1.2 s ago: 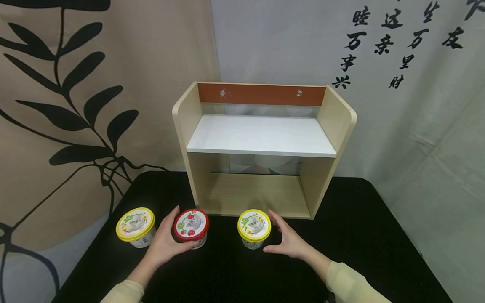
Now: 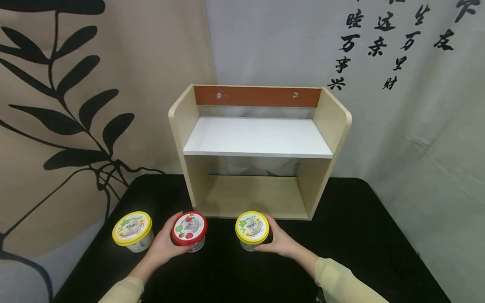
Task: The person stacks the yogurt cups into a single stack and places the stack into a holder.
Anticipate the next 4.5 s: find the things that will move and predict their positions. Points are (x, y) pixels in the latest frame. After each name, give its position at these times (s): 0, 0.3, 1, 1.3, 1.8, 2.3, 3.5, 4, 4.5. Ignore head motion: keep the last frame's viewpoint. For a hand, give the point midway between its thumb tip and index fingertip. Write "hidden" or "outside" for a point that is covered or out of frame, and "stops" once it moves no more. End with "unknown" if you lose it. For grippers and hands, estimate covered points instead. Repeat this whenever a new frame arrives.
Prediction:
yogurt cup with red lid: (191, 231) (192, 231) (196, 224) (206, 220) (229, 214) (245, 215) (252, 217) stops
yogurt cup with yellow lid: (252, 231) (252, 231) (252, 231) (251, 231) (252, 233) (252, 237) stops
left hand: (182, 229) (184, 228) (188, 220) (197, 217) (221, 211) (237, 211) (243, 211) (228, 216) (210, 221)

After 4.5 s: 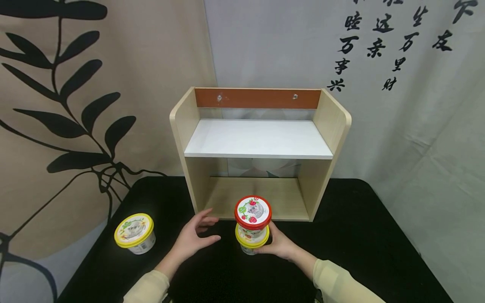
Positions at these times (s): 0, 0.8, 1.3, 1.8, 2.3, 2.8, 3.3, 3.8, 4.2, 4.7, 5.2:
left hand: (211, 222) (178, 220) (148, 214) (123, 216) (101, 221) (110, 228) (117, 230) (123, 229) (125, 231) (127, 230) (131, 227)

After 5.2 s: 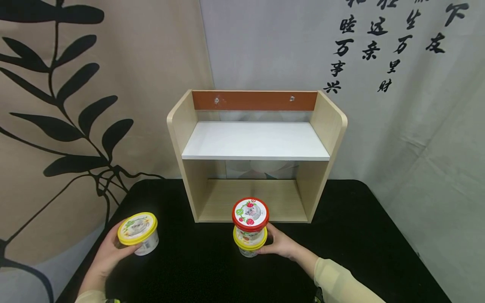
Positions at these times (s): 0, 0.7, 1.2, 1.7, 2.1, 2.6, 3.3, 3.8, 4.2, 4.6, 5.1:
yogurt cup with yellow lid: (139, 233) (164, 223) (185, 211) (198, 198) (215, 195) (239, 193) (250, 197) stops
left hand: (129, 230) (155, 218) (176, 206) (190, 193) (207, 190) (230, 188) (241, 193) (241, 194) (241, 194) (241, 195) (234, 195)

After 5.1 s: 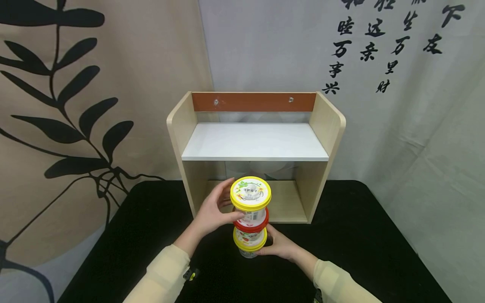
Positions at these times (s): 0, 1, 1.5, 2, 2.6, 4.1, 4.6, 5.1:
yogurt cup with red lid: (251, 226) (251, 226) (251, 226) (251, 226) (251, 226) (258, 201) (259, 179) (265, 155)
yogurt cup with yellow lid: (251, 199) (251, 199) (251, 199) (251, 199) (251, 199) (259, 169) (259, 143) (268, 114)
yogurt cup with yellow lid: (250, 246) (250, 246) (249, 246) (250, 246) (250, 246) (257, 224) (258, 209) (261, 187)
left hand: (234, 196) (193, 198) (180, 197) (178, 190) (184, 184) stops
right hand: (250, 234) (251, 234) (250, 234) (250, 234) (249, 234) (257, 213) (258, 198) (261, 178)

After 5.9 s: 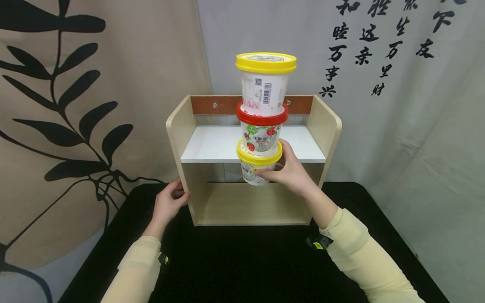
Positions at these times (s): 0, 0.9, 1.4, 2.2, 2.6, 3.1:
yogurt cup with red lid: (261, 130) (258, 115) (257, 110) (256, 105) stops
yogurt cup with yellow lid: (264, 82) (259, 71) (258, 69) (257, 66) stops
yogurt cup with yellow lid: (258, 164) (256, 149) (256, 141) (255, 134) stops
right hand: (259, 155) (256, 141) (255, 135) (253, 128) (253, 127) (262, 134)

